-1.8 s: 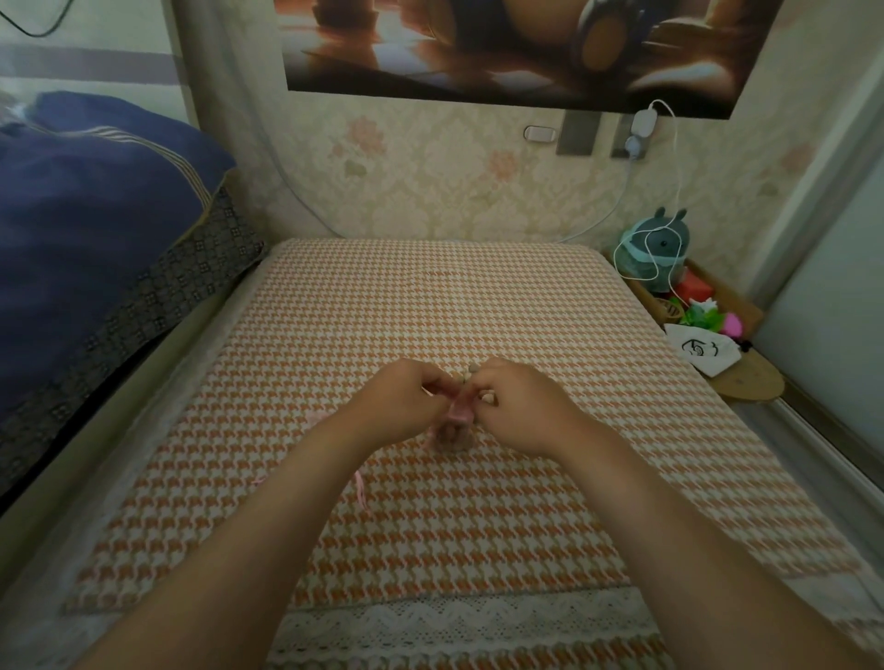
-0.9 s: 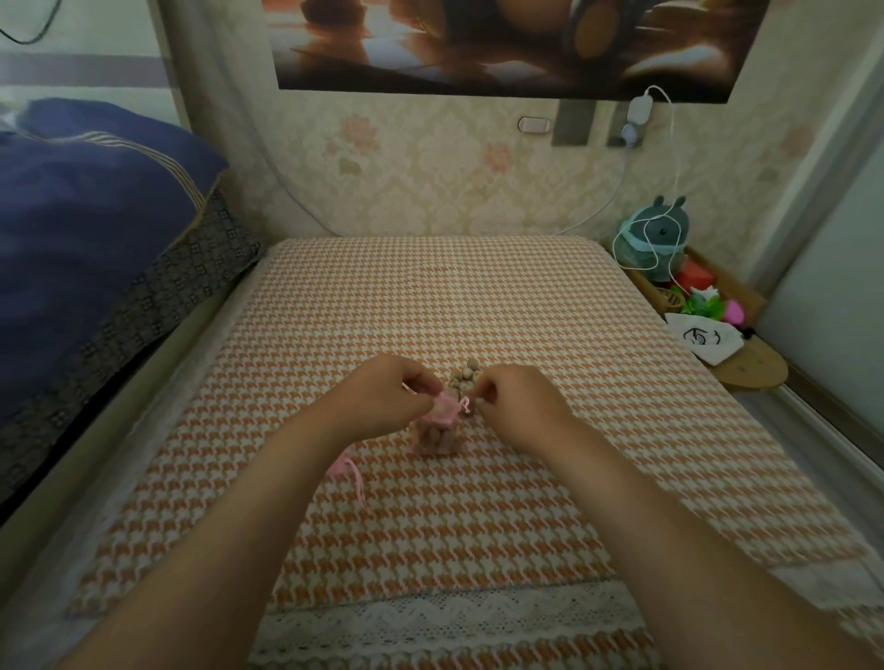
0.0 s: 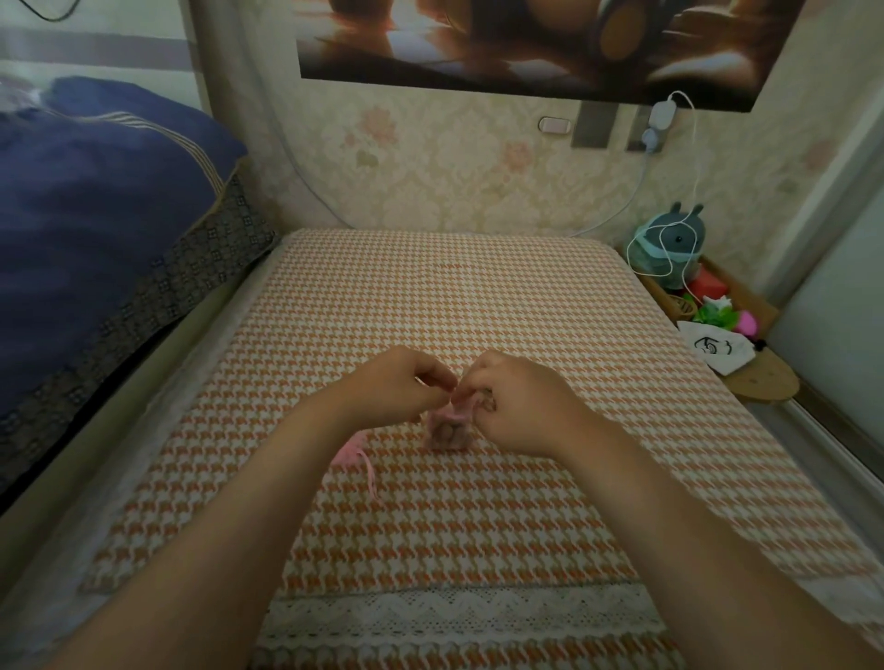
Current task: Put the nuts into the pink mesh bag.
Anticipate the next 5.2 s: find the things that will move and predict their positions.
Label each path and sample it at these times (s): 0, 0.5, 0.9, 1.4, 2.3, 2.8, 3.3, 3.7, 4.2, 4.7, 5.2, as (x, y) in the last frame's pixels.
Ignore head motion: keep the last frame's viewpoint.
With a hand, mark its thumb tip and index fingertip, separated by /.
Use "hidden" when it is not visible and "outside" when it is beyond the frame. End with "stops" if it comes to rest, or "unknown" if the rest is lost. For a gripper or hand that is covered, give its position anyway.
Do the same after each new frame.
left hand: (444, 393)/(458, 383) (468, 441)/(468, 406) (461, 440)/(464, 406) (464, 428)/(464, 385) (438, 392)/(455, 388) (435, 394)/(458, 387) (438, 394)/(458, 389) (450, 391)/(461, 378) (447, 430)/(451, 389) (453, 418)/(453, 394) (417, 405)/(418, 412)
right hand: (463, 398)/(449, 398) (466, 406)/(450, 413) (471, 406)/(453, 410) (459, 404)/(439, 408) (492, 406)/(477, 402) (486, 396)/(483, 402) (450, 383)/(441, 381) (439, 409)/(437, 399) (441, 410)/(434, 402) (467, 409)/(457, 385) (478, 396)/(503, 416)

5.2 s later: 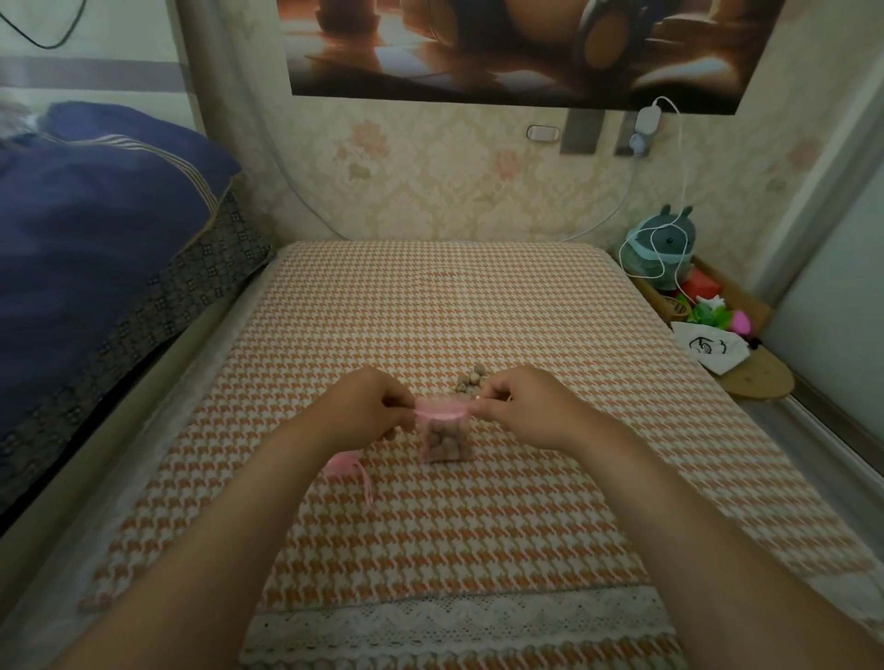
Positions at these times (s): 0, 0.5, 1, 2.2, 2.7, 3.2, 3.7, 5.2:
pink mesh drawstring bag: (445, 432) (439, 418) (430, 413) (414, 480) (416, 478) (420, 477) (419, 465) (414, 487)
left hand: (411, 415)/(412, 422) (388, 404)/(386, 424) (373, 400)/(382, 415) (420, 414)/(437, 437) (420, 407)/(428, 425) (398, 408)/(420, 423) (431, 464)/(407, 441) (408, 441)/(417, 424)
right hand: (471, 404)/(497, 423) (489, 392)/(489, 404) (488, 384)/(474, 388) (425, 397)/(421, 405) (427, 407)/(409, 412) (412, 412)/(412, 423) (432, 411)/(435, 424) (409, 450)/(412, 456)

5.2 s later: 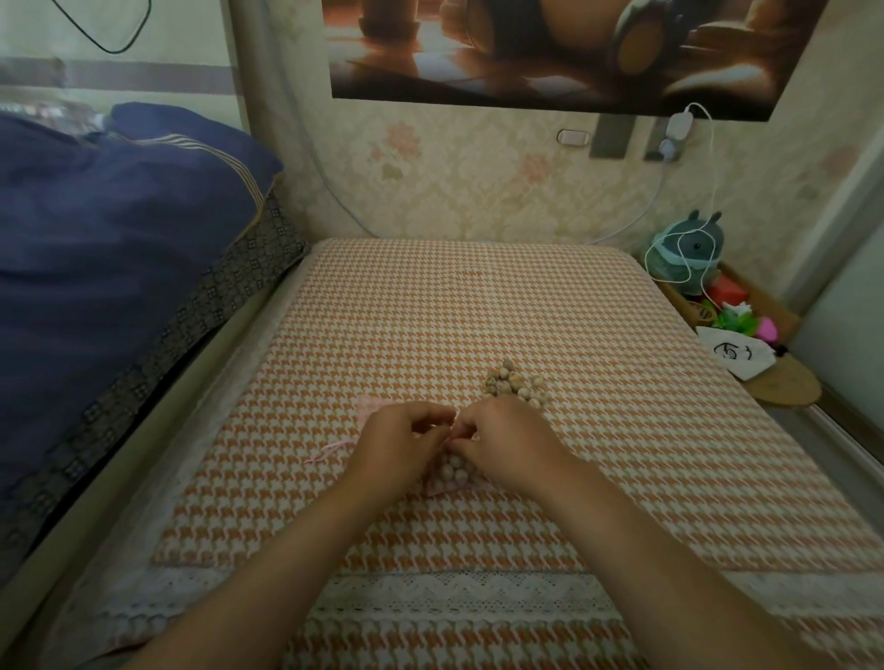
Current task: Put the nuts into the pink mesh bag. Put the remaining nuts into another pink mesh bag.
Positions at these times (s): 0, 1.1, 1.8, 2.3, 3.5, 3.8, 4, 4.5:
pink mesh drawstring bag: (450, 470) (466, 470) (477, 475) (473, 476) (475, 485) stops
left hand: (445, 427)/(453, 412) (469, 435)/(476, 429) (468, 431)/(475, 429) (466, 436)/(467, 432) (454, 451)/(449, 457) (444, 450)/(439, 458) (441, 454)/(435, 464) (476, 502)/(460, 452)
right hand: (446, 435)/(449, 441) (470, 425)/(466, 428) (474, 421)/(465, 424) (472, 438)/(470, 444) (498, 464)/(496, 466) (500, 470)/(502, 477) (499, 474)/(502, 479) (495, 471)/(495, 494)

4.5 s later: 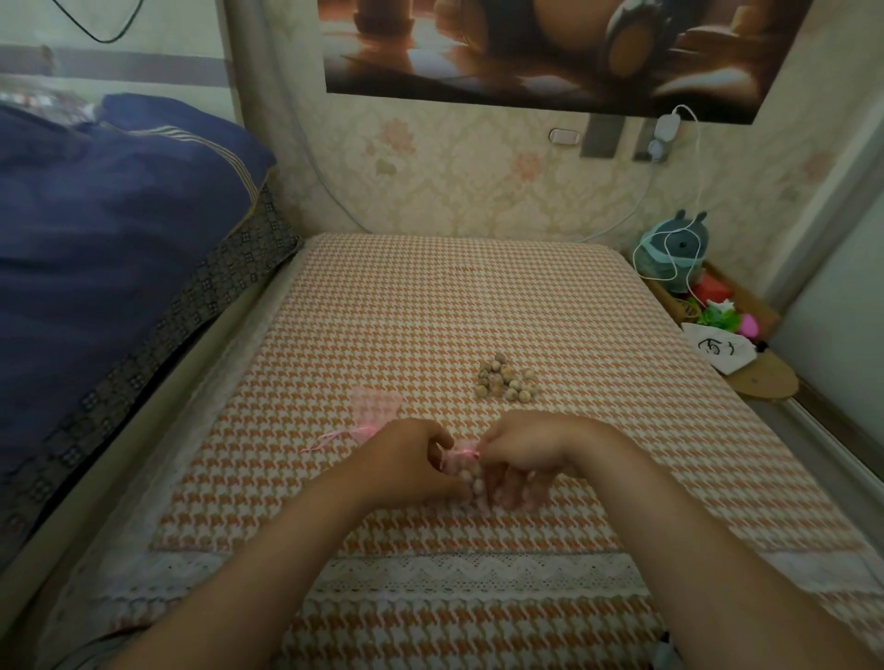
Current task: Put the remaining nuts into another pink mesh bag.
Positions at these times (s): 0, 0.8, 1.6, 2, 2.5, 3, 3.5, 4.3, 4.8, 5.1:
pink mesh drawstring bag: (468, 477) (309, 396) (301, 408) stops
pink mesh drawstring bag: (374, 410) (355, 416) (440, 402) (465, 416) (467, 407) (463, 408) (467, 410) (462, 450) (456, 447) (459, 436)
left hand: (469, 487)/(453, 440) (324, 409)/(301, 408) (445, 414)/(435, 390) (450, 401)/(456, 387) (458, 378)/(453, 384) (444, 389)/(458, 391) (437, 381)/(467, 387) (463, 426)/(455, 420) (461, 420)/(439, 417) (469, 405)/(446, 417)
right hand: (488, 458)/(487, 480) (356, 420)/(352, 398) (451, 390)/(444, 380) (462, 396)/(464, 406) (468, 380)/(468, 391) (465, 386)/(472, 390) (481, 386)/(467, 393) (463, 433)/(482, 428) (473, 427)/(473, 421) (481, 425)/(478, 421)

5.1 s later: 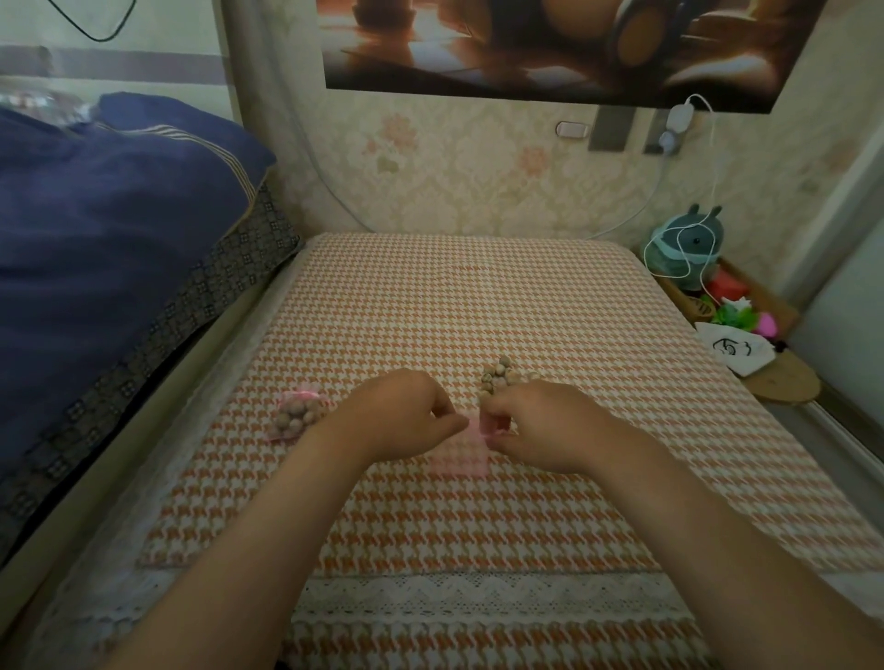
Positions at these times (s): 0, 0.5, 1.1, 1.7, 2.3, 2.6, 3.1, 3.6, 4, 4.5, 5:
pink mesh drawstring bag: (460, 448) (489, 402) (501, 418) (501, 420) (504, 405) (512, 403) (520, 408) (519, 409) (523, 417) (498, 403) (495, 402)
left hand: (470, 414)/(446, 427) (464, 377)/(460, 399) (479, 398)/(485, 391) (483, 400)/(488, 394) (492, 358)/(505, 352) (467, 376)/(488, 371) (498, 394)/(503, 389) (510, 347)/(508, 343) (521, 383)/(517, 384) (492, 367)/(486, 384) (484, 371)/(498, 378)
right hand: (483, 435)/(480, 430) (560, 385)/(546, 382) (528, 384)/(527, 387) (478, 390)/(476, 386) (520, 383)/(528, 402) (529, 375)/(539, 397) (528, 372)/(537, 396) (526, 378)/(533, 398) (527, 382)/(520, 399) (555, 382)/(540, 370) (536, 363)/(531, 354)

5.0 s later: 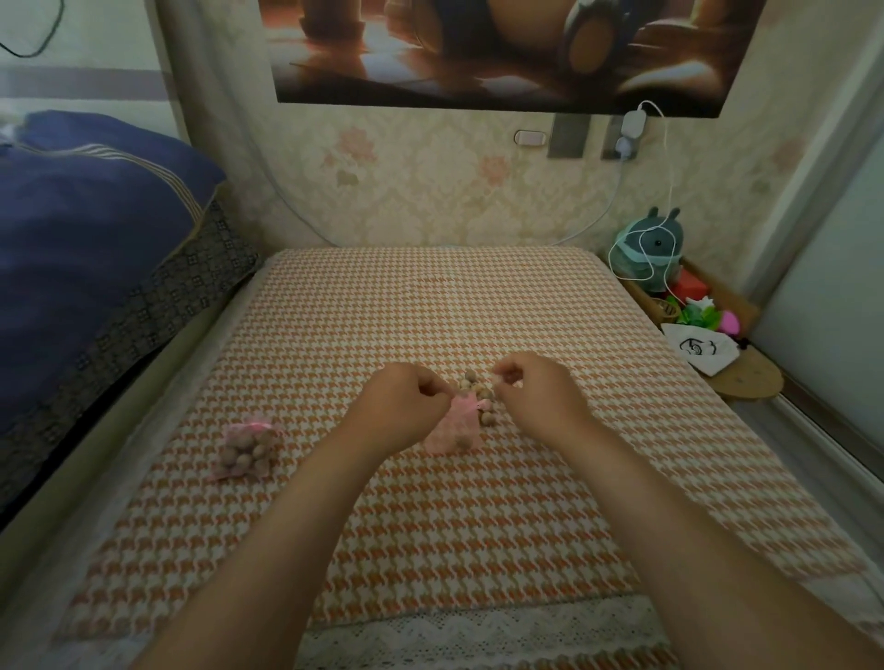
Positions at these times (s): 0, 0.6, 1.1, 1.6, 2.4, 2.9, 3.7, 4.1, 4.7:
pink mesh drawstring bag: (454, 424) (452, 430) (453, 424) (456, 424) (439, 416) (432, 421) (457, 412) (458, 412) (465, 410)
left hand: (441, 392)/(456, 398) (447, 394)/(456, 397) (438, 393)/(446, 383) (443, 394)/(454, 385) (428, 392)/(442, 380) (429, 394)/(439, 385) (439, 406)/(439, 416) (447, 359)/(444, 354) (461, 384)/(466, 384)
right hand: (498, 379)/(494, 369) (451, 391)/(447, 384) (499, 377)/(484, 381) (489, 409)/(483, 416) (462, 367)/(459, 359) (437, 383)/(427, 388) (475, 378)/(481, 405) (474, 379)/(478, 403) (494, 368)/(475, 373)

